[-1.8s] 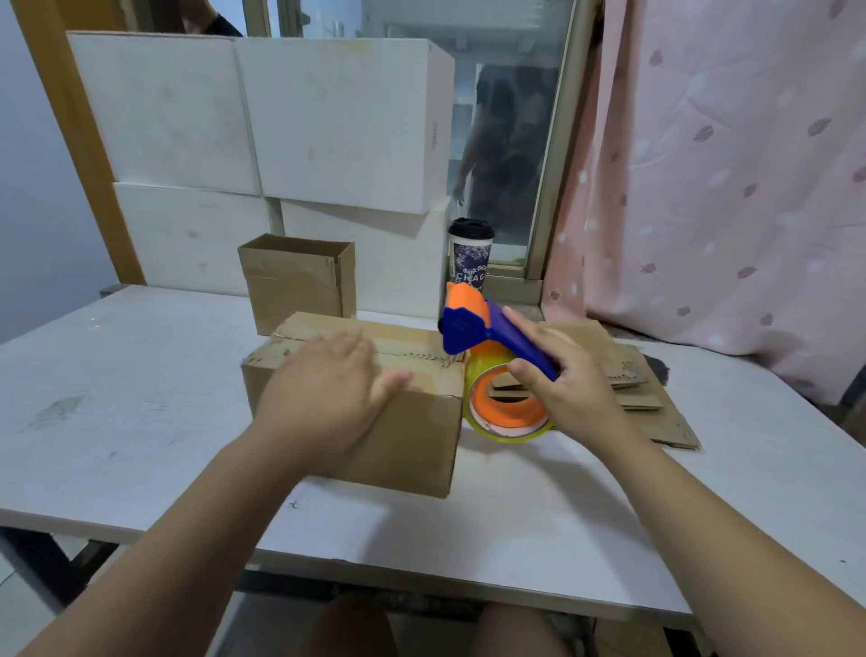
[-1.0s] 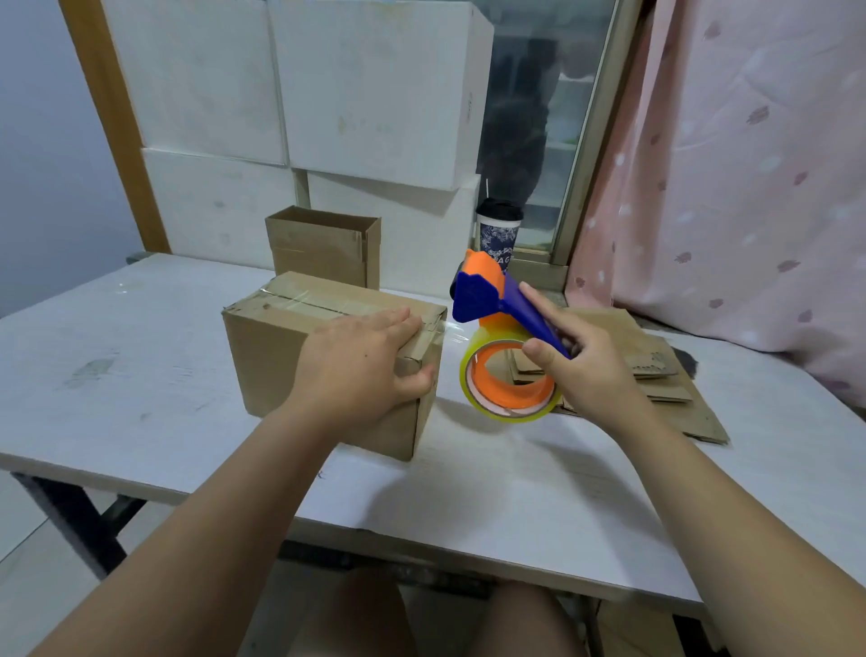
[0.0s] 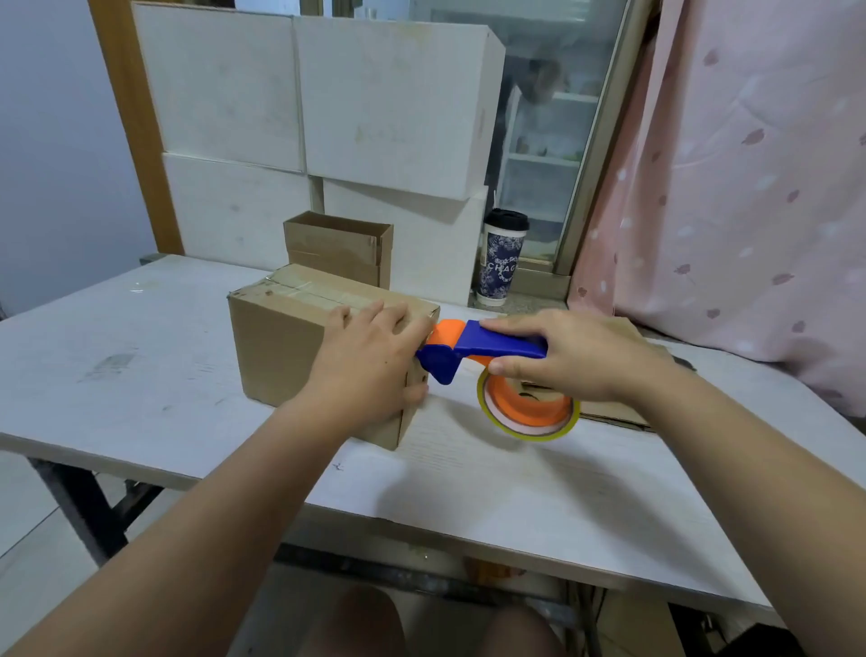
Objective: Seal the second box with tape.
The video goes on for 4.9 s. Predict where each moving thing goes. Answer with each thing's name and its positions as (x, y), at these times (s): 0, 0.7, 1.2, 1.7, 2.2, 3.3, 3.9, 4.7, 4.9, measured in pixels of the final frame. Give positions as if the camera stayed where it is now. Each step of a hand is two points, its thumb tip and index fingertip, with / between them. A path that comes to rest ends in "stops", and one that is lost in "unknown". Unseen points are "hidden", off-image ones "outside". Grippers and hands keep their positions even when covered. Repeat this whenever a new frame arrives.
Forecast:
closed brown cardboard box: (329, 352) (337, 346) (350, 342) (357, 342) (361, 340) (359, 340) (433, 356) (427, 364) (427, 364)
blue and orange tape dispenser with yellowish roll: (507, 373) (516, 353) (513, 354) (516, 385) (508, 427) (548, 431) (566, 353) (460, 271) (469, 271)
left hand: (427, 371)/(425, 320) (451, 349)/(436, 315) (458, 355)/(440, 324) (457, 397)/(435, 349) (449, 401)/(454, 358) (415, 345)/(424, 332) (423, 352)/(465, 316) (427, 247)/(433, 257) (388, 265)/(401, 270)
right hand: (487, 355)/(475, 310) (460, 321)/(462, 316) (462, 320)/(469, 322) (479, 348)/(508, 381) (502, 386)/(477, 420) (541, 400)/(520, 450) (576, 314)/(532, 349) (454, 246)/(464, 199) (468, 249)/(475, 199)

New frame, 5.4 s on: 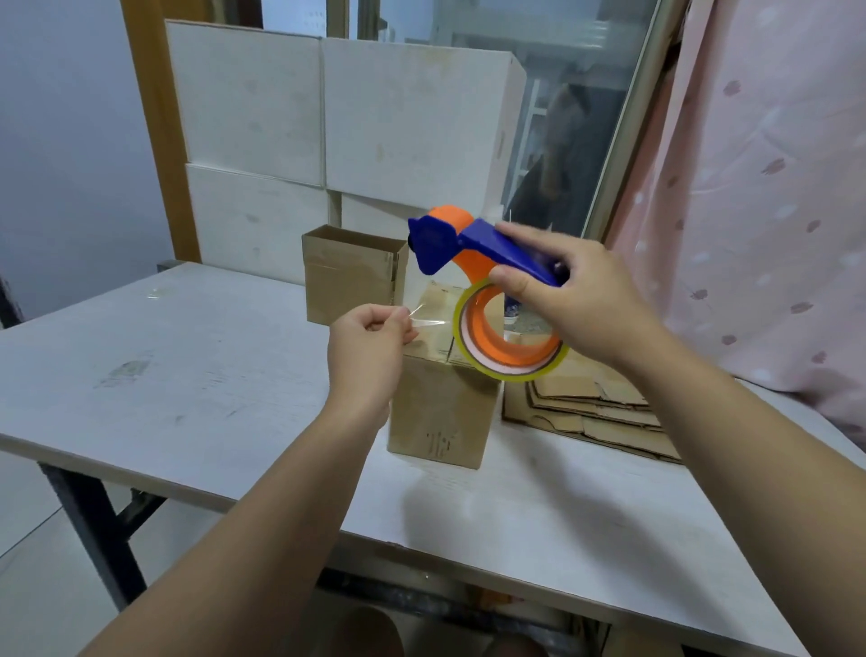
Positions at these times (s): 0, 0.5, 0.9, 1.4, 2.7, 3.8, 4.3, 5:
closed brown cardboard box: (445, 381) (445, 381) (445, 381) (445, 381) (453, 385) (463, 378) stops
blue and orange tape dispenser with yellowish roll: (495, 293) (483, 311) (468, 317) (460, 319) (488, 307) (529, 316) (568, 344) (572, 369)
left hand: (399, 306)/(411, 309) (391, 324)/(400, 339) (381, 344)/(393, 345) (389, 331)/(392, 358) (439, 364)/(432, 339) (437, 371)/(434, 346) (437, 363)/(435, 345) (441, 358)/(440, 342)
right hand: (491, 268)/(492, 217) (474, 295)/(470, 237) (446, 307)/(441, 242) (434, 301)/(430, 242) (482, 292)/(477, 235) (530, 305)/(495, 246) (566, 344)/(543, 281) (591, 363)/(566, 310)

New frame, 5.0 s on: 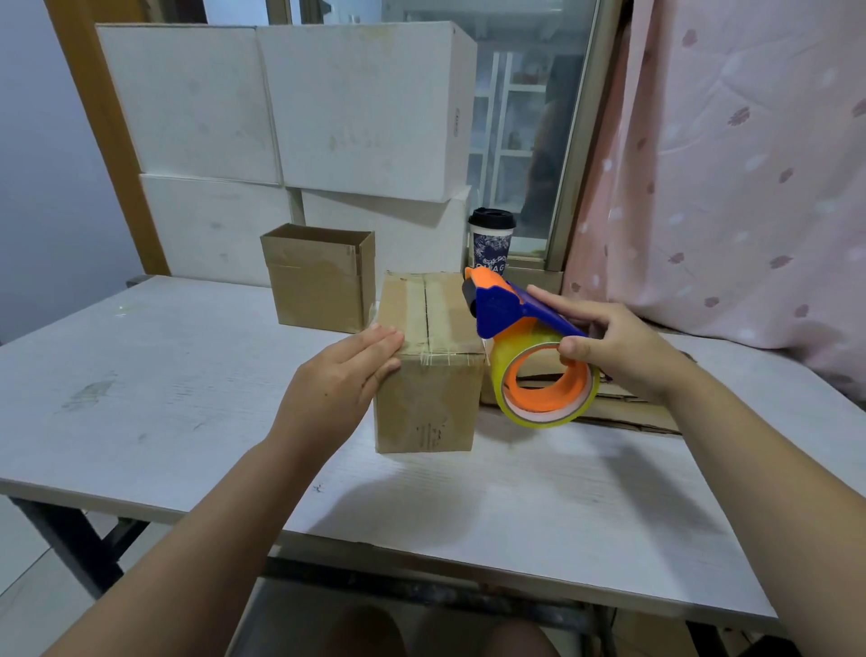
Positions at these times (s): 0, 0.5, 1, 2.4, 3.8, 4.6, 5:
closed brown cardboard box: (428, 363) (426, 363) (413, 364) (405, 358) (399, 349) (409, 342) (409, 341)
blue and orange tape dispenser with yellowish roll: (532, 348) (526, 361) (512, 354) (539, 369) (525, 378) (551, 391) (557, 435)
left hand: (395, 349)/(398, 333) (402, 362)/(395, 334) (442, 361)/(429, 342) (421, 345)/(425, 335) (452, 388)/(448, 311) (440, 405)/(440, 395) (449, 411)/(432, 402)
right hand: (546, 340)/(524, 287) (528, 354)/(521, 302) (512, 355)/(510, 290) (561, 384)/(543, 307) (499, 354)/(478, 322) (508, 366)/(519, 364) (538, 391)/(549, 424)

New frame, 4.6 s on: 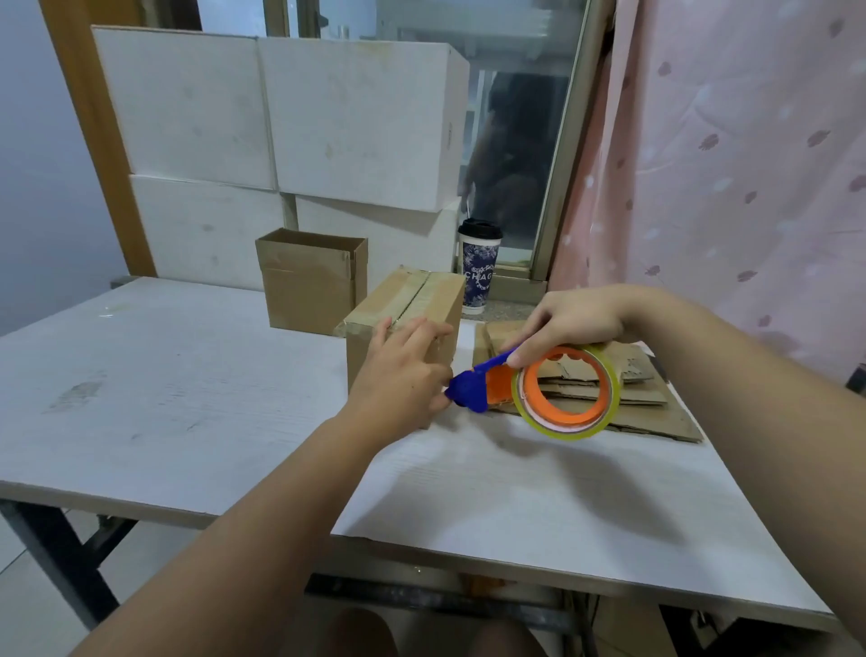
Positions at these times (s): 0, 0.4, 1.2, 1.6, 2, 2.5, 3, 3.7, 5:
blue and orange tape dispenser with yellowish roll: (544, 389) (549, 431) (547, 450) (545, 463) (548, 470) (529, 469) stops
left hand: (434, 406)/(434, 397) (442, 412)/(426, 403) (446, 401)/(431, 403) (445, 392)/(429, 404) (419, 371)/(455, 328) (419, 337)/(439, 310) (422, 339)/(442, 314) (339, 345)/(350, 333) (363, 354)/(365, 330)
right hand: (501, 367)/(509, 367) (527, 392)/(537, 424) (533, 406)/(530, 445) (530, 413)/(526, 446) (528, 415)/(524, 443) (460, 374)/(444, 310) (444, 349)/(455, 295) (449, 332)/(424, 321) (428, 353)/(421, 322)

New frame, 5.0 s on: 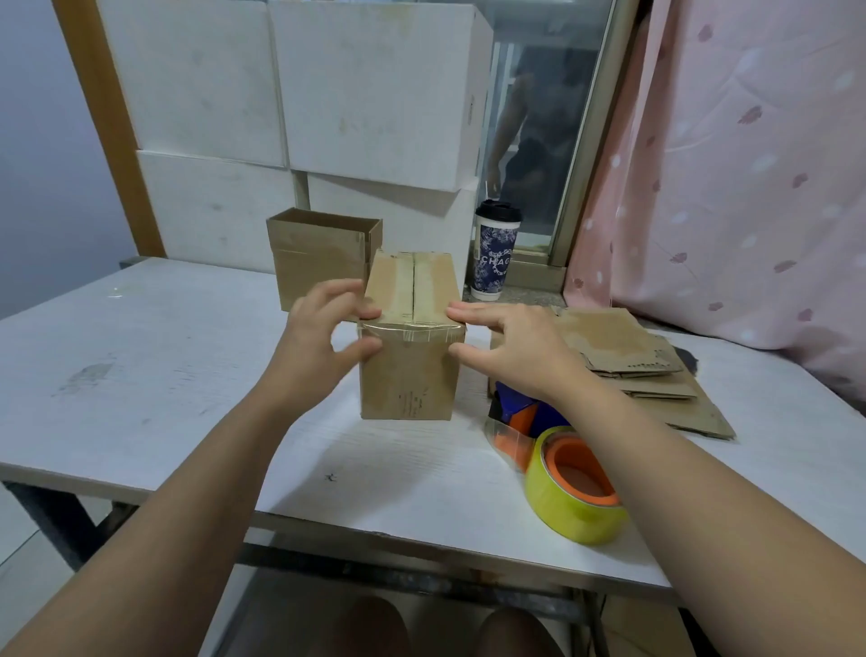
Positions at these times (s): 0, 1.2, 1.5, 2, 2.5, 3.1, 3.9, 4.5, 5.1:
closed brown cardboard box: (410, 336) (412, 336) (411, 337) (361, 335) (350, 361) (401, 366) (425, 354) stops
blue and orange tape dispenser with yellowish roll: (559, 467) (559, 467) (559, 467) (559, 467) (559, 467) (559, 467) (600, 366) (511, 244) (442, 259)
left hand: (380, 341)/(382, 315) (363, 330)/(396, 307) (358, 332)/(396, 312) (368, 325)/(388, 290) (297, 304)/(297, 301) (415, 377)/(409, 348) (428, 363)/(438, 333) (438, 306)/(444, 343) (375, 269)/(384, 272)
right hand: (450, 341)/(442, 307) (459, 332)/(447, 309) (463, 331)/(446, 310) (394, 358)/(402, 316) (447, 320)/(438, 288) (583, 428)/(560, 409) (578, 372)/(556, 364) (528, 194)/(516, 196) (452, 231)/(462, 192)

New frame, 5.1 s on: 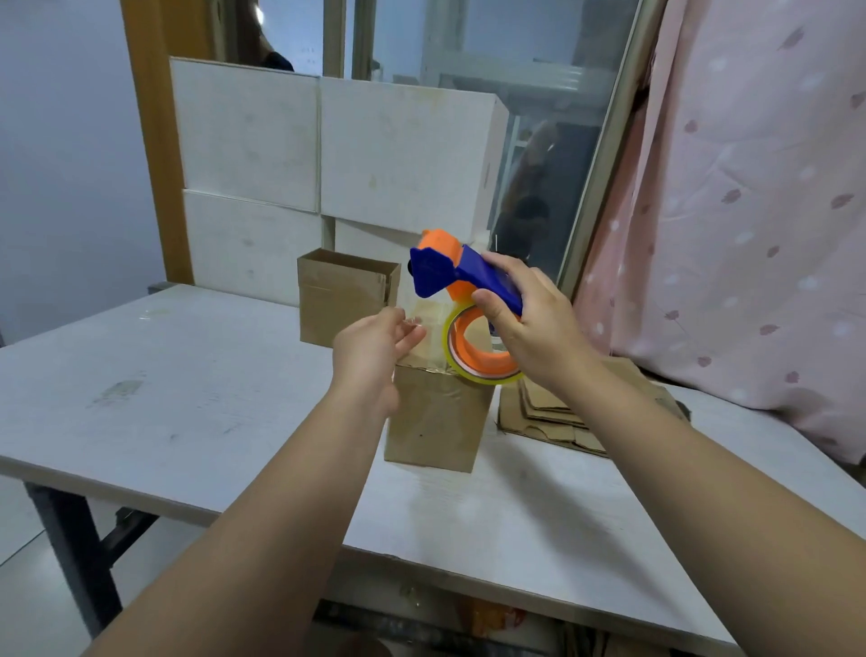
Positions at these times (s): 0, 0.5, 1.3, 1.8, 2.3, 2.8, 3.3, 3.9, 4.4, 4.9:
blue and orange tape dispenser with yellowish roll: (476, 307) (478, 310) (470, 295) (457, 305) (448, 314) (450, 316) (464, 316) (470, 314) (522, 325) (572, 321)
left hand: (402, 310)/(410, 312) (372, 313)/(391, 327) (374, 342)/(382, 361) (373, 355)/(383, 364) (387, 370)/(385, 379) (395, 390)/(392, 402) (419, 376)/(402, 341) (417, 370)/(411, 354) (414, 380)/(418, 356) (417, 375)/(419, 357)
right hand: (475, 282)/(483, 249) (472, 290)/(480, 253) (499, 283)/(508, 253) (500, 281)/(503, 254) (481, 284)/(485, 249) (477, 283)/(482, 248) (482, 284)/(489, 244) (462, 288)/(456, 242) (505, 304)/(493, 259) (536, 315)/(536, 262)

